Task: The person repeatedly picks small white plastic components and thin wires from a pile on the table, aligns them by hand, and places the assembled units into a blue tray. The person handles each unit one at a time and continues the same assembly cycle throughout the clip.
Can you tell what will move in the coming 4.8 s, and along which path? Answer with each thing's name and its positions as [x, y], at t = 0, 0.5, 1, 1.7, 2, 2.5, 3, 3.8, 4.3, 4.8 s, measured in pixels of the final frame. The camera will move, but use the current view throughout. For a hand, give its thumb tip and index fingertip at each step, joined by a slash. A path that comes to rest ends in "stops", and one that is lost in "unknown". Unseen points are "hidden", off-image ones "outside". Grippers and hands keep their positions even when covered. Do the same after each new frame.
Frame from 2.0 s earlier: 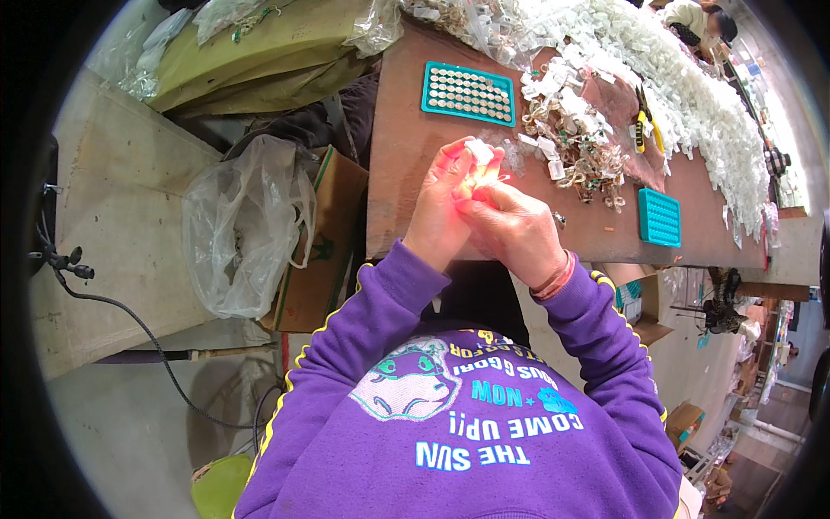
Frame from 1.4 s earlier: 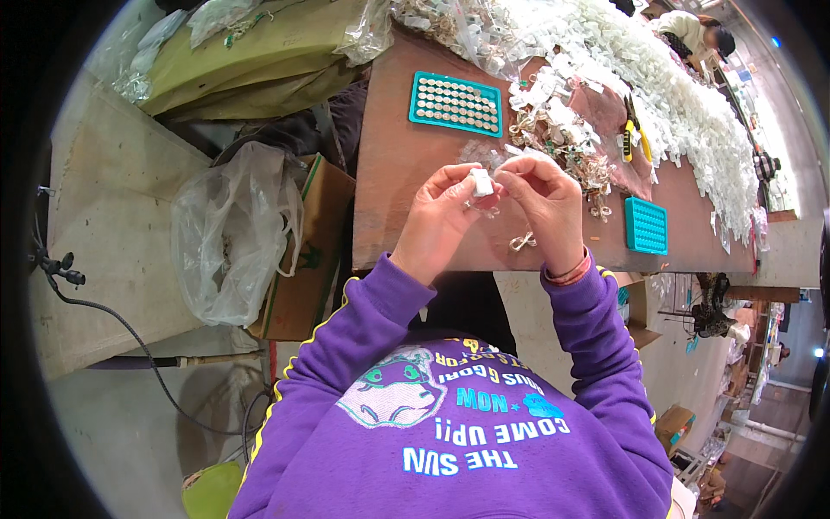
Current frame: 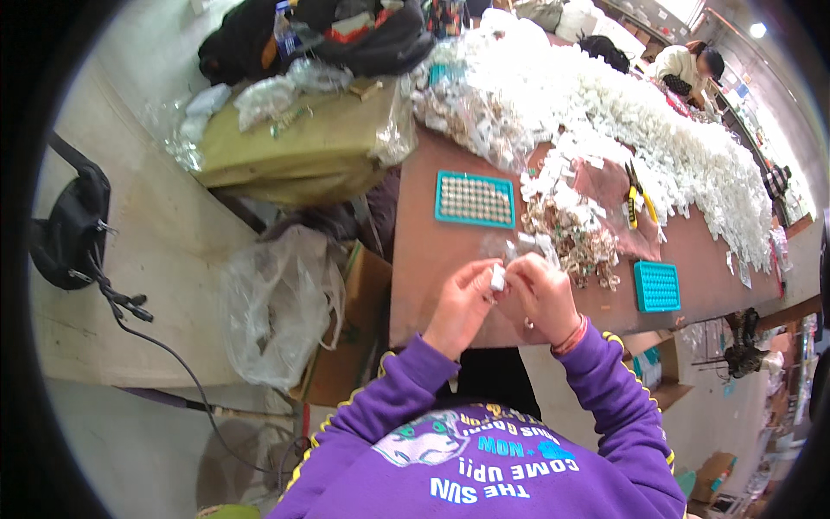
white plastic battery case with wire: [498, 276] [520, 310] hidden hidden hidden hidden hidden hidden hidden hidden
coiled thin wire with green circuit board: hidden hidden hidden [600, 278] [557, 254] [532, 274] [539, 292] [543, 309] [552, 300] [564, 315]
left hand: [485, 270]/[500, 263] [517, 316]/[525, 304] [541, 169]/[544, 167] [556, 201]/[560, 179] [541, 267]/[560, 243] [516, 277]/[521, 259] [524, 286]/[530, 272] [533, 297]/[539, 297] [532, 294]/[530, 288] [530, 246]/[531, 235]
right hand: [508, 279]/[512, 272] [552, 267]/[562, 247] [567, 319]/[570, 311] [595, 278]/[600, 256] [575, 252]/[557, 232] [544, 286]/[546, 277] [564, 301]/[563, 285] [547, 320]/[546, 318] [552, 309]/[559, 292] [564, 309]/[569, 302]

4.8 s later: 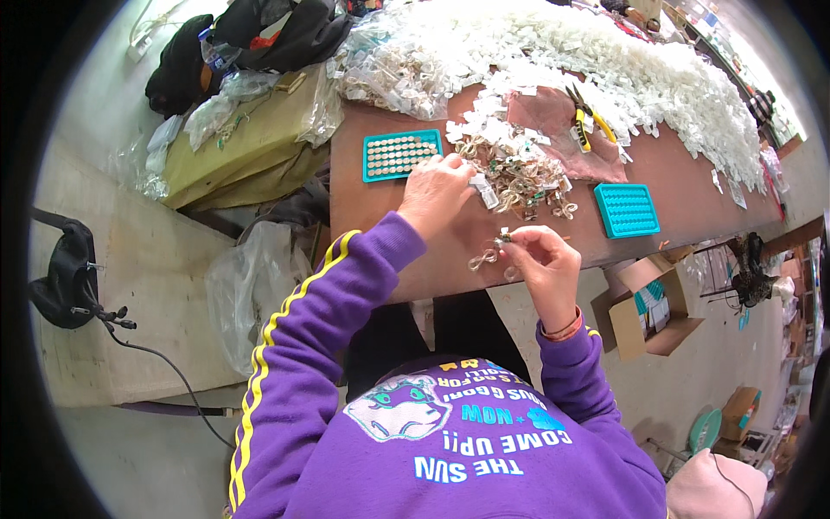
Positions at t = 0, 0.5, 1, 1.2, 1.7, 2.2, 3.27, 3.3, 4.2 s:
white hinged plastic battery case: [465, 176] [474, 173] [467, 174] [469, 173] [450, 177] [435, 192] [416, 219] [414, 218] [396, 198]
coiled thin wire with green circuit board: [507, 252] [516, 255] [484, 217] [488, 195] [487, 213] [463, 229] [454, 266] [452, 269] [426, 244]
left hand: [469, 189]/[468, 177] [468, 172]/[475, 161] [460, 174]/[461, 165] [462, 172]/[461, 165] [430, 185]/[440, 174] [433, 213]/[434, 193] [429, 233]/[420, 225] [426, 233]/[417, 225] [395, 206]/[406, 202]
right hand: [505, 245]/[510, 237] [516, 254]/[520, 245] [488, 203]/[483, 198] [496, 174]/[493, 169] [490, 189]/[484, 186] [461, 206]/[453, 205] [449, 241]/[449, 246] [446, 250]/[447, 247] [430, 229]/[431, 221]

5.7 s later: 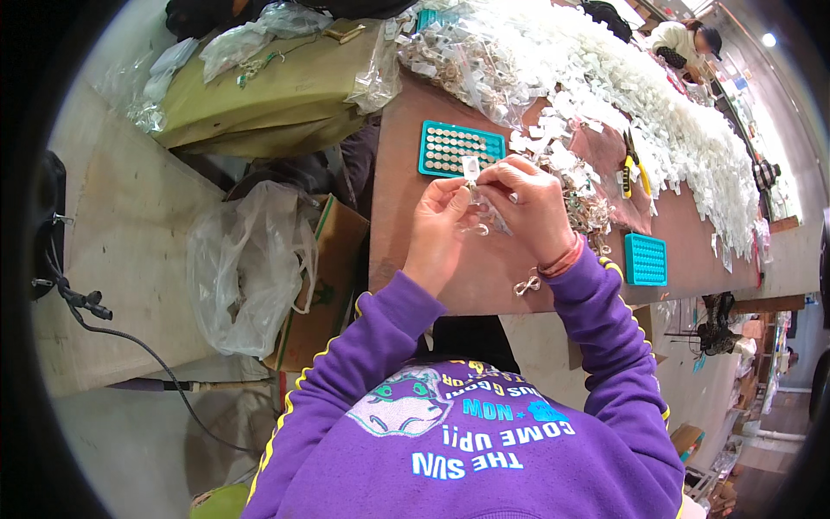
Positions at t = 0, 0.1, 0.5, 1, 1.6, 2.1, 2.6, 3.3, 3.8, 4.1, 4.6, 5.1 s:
white hinged plastic battery case: [472, 175] [470, 176] [479, 185] [468, 180] [461, 181] [478, 183] [480, 183] [489, 202] [473, 200] [486, 200] [491, 206] [487, 210]
coiled thin wire with green circuit board: [477, 227] [476, 227] [477, 232] [477, 226] [468, 227] [472, 232] [470, 236] [471, 244] hidden hidden hidden hidden
left hand: [461, 189]/[465, 183] [462, 190]/[465, 184] [467, 189]/[471, 186] [453, 186]/[461, 182] [448, 186]/[454, 182] [467, 188]/[469, 186] [470, 193]/[474, 190] [471, 196]/[481, 189] [459, 193]/[481, 186] [476, 202]/[483, 192] [484, 206]/[491, 200] [482, 206]/[487, 201]
right hand: [486, 189]/[486, 180] [484, 189]/[484, 182] [495, 192]/[490, 178] [508, 170]/[505, 149] [497, 157]/[500, 154] [491, 188]/[494, 182] [489, 200]/[488, 189] [492, 186]/[483, 181] [478, 220]/[479, 192] [490, 219]/[490, 195] [489, 227]/[494, 202] [488, 224]/[492, 204]

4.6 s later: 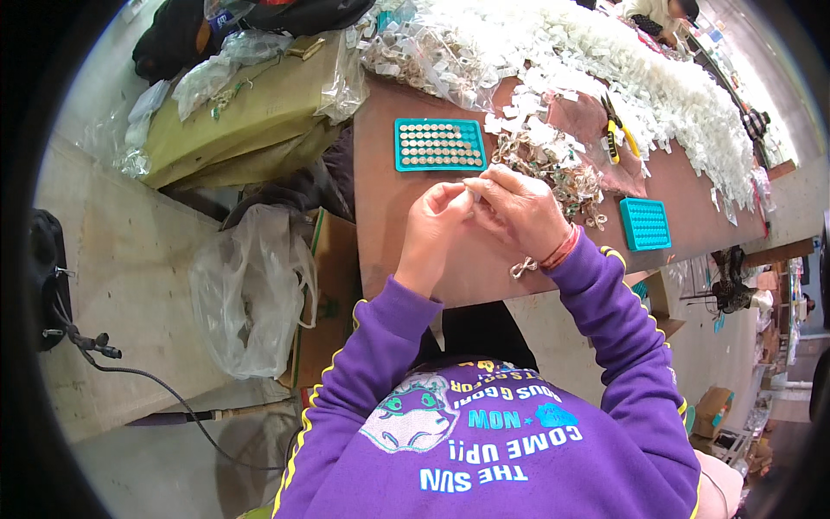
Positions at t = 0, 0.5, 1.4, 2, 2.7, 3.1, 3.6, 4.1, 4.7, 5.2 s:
white hinged plastic battery case: [472, 192] [469, 197] [458, 186] [450, 187] [459, 188] [470, 196] [478, 204] [481, 207] [473, 208] hidden
left hand: [465, 193]/[472, 187] [465, 194]/[469, 188] [447, 184]/[451, 174] [435, 182]/[437, 168] [443, 183]/[452, 177] [454, 189]/[468, 180] [467, 195]/[482, 186] [470, 197]/[483, 190] [459, 197]/[477, 189] [513, 108]/[532, 93]
right hand: [473, 214]/[473, 187] [471, 211]/[472, 189] [513, 212]/[512, 203] [490, 191]/[486, 181] [490, 198]/[492, 197] [496, 189]/[493, 189] [491, 201]/[495, 196] [497, 203]/[500, 197] [484, 218]/[489, 207] [532, 231]/[537, 227]

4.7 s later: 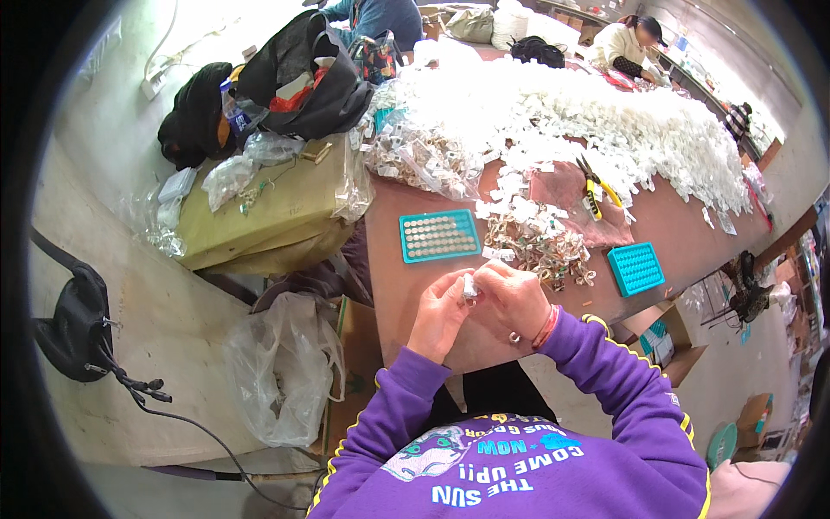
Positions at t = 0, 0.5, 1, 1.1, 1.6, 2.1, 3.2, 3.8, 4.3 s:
white hinged plastic battery case: hidden hidden hidden hidden [482, 207] [460, 315] [462, 306] [446, 317] [441, 323]
coiled thin wire with green circuit board: hidden hidden hidden hidden hidden [512, 232] [507, 278] [507, 300] [499, 304]
left hand: [457, 279]/[472, 269] [488, 198]/[501, 182] [541, 178]/[548, 166] [542, 179]/[549, 168] [487, 208]/[480, 199] [448, 321]/[450, 313] [496, 292]/[486, 279] [478, 304]/[482, 288] [478, 307]/[480, 294]
right hand: [479, 294]/[482, 284] [522, 298]/[526, 294] [557, 315]/[559, 311] [561, 315]/[564, 310] [573, 193]/[574, 191] [522, 231]/[516, 226] [529, 263]/[522, 254] [516, 311]/[519, 299] [514, 313]/[508, 299]

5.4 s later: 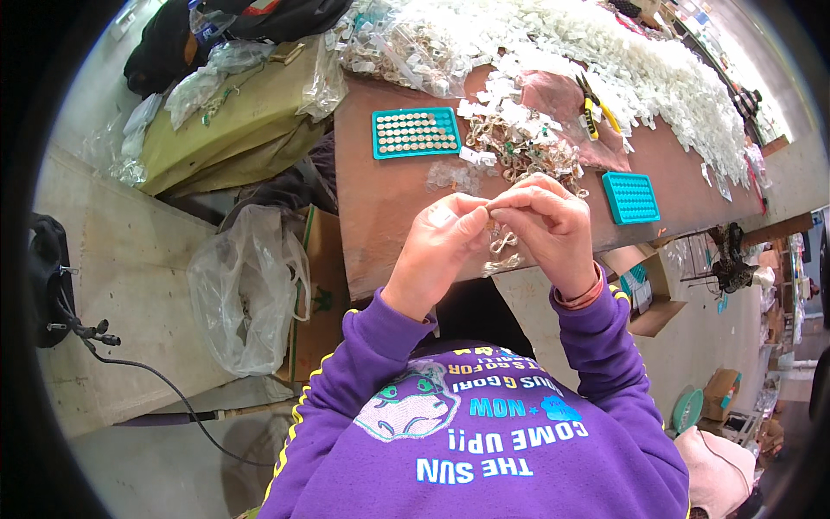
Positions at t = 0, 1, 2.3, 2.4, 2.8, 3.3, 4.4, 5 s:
white hinged plastic battery case: [441, 217] [422, 213] [446, 198] [449, 197] [469, 215] [450, 202] [408, 159] [408, 157]
coiled thin wire with green circuit board: [497, 226] [482, 209] [477, 222] [477, 225] [480, 254] [461, 241] [438, 191] [428, 202]
left hand: [480, 208]/[489, 208] [458, 201]/[465, 188] [458, 217]/[459, 191] [455, 213]/[448, 185] [466, 242]/[455, 221] [453, 218]/[444, 212] [401, 169]/[406, 165] [400, 164]/[403, 162]
right hand: [499, 217]/[497, 205] [496, 223]/[498, 208] [481, 202]/[471, 201] [475, 206]/[468, 205] [478, 236]/[477, 235] [471, 237]/[472, 232] [462, 190]/[459, 179] [458, 139]/[459, 135]

